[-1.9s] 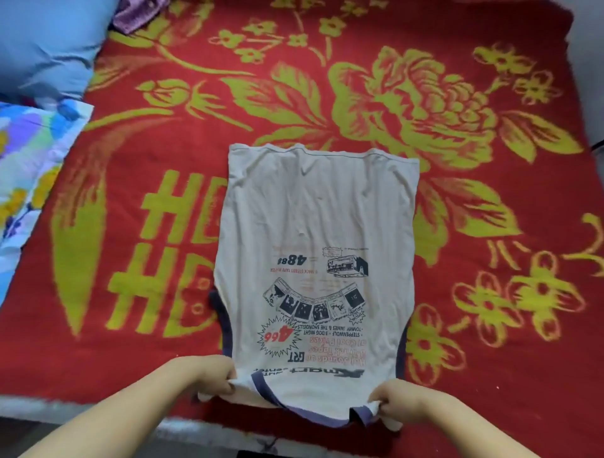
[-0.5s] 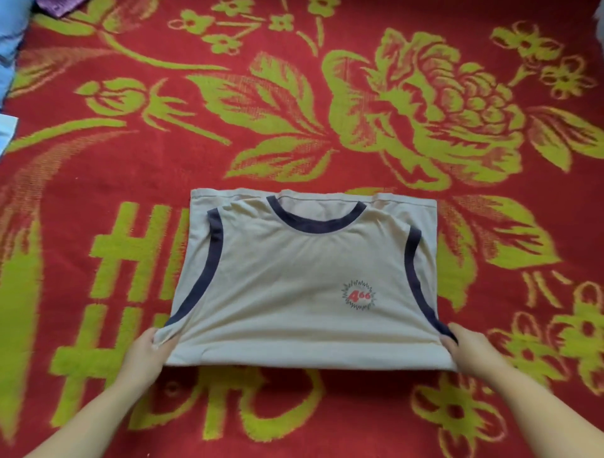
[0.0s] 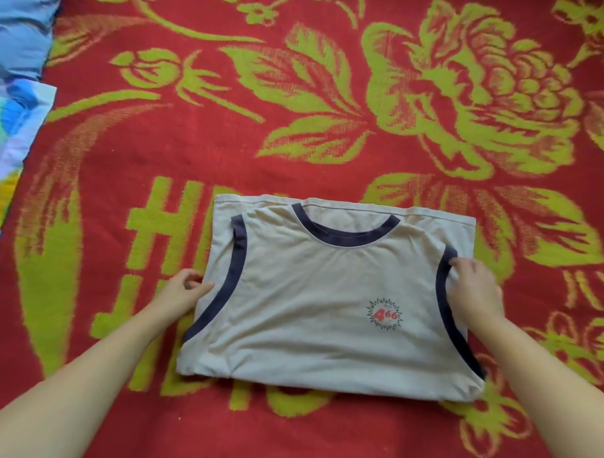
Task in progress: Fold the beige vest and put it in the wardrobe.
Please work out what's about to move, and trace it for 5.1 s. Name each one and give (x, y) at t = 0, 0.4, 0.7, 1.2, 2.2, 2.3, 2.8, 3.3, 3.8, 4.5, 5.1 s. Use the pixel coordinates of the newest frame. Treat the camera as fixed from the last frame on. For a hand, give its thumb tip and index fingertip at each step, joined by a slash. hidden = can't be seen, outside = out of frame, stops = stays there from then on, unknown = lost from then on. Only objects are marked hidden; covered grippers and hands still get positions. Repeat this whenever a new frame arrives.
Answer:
beige vest with navy trim: (335, 302) (330, 300) (318, 293) (321, 304) (410, 304) (411, 300) (408, 307) (421, 316) (406, 299) (407, 302) (406, 293)
left hand: (216, 283)/(205, 280) (217, 230)/(220, 227) (226, 309)/(221, 321) (194, 351)/(188, 358) (433, 394)/(425, 367) (387, 407)/(387, 360) (330, 380)/(366, 352) (348, 284)/(357, 290) (384, 297)/(383, 265) (380, 279)/(364, 245) (362, 314)/(390, 289)
right hand: (459, 280)/(455, 264) (241, 227)/(249, 215) (208, 214)/(235, 188) (266, 212)/(261, 211) (474, 294)/(476, 262) (450, 365)/(439, 317) (468, 389)/(431, 354) (486, 314)/(477, 308) (428, 303)/(428, 275) (455, 287)/(467, 261) (441, 326)/(413, 288)

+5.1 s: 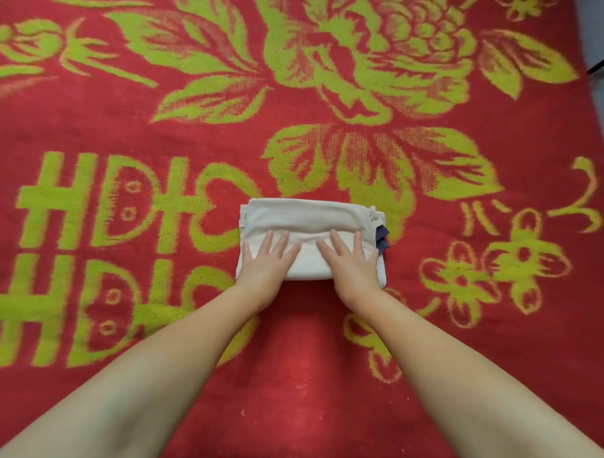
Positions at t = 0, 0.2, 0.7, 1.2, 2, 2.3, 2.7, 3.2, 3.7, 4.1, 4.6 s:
beige vest with navy trim: (311, 240) (316, 237) (222, 316) hidden hidden hidden hidden outside outside outside outside
left hand: (268, 266)/(296, 238) (260, 249)/(296, 220) (150, 310)/(196, 232) outside unknown
right hand: (346, 267)/(319, 235) (360, 250)/(324, 220) (331, 252)/(257, 218) outside unknown

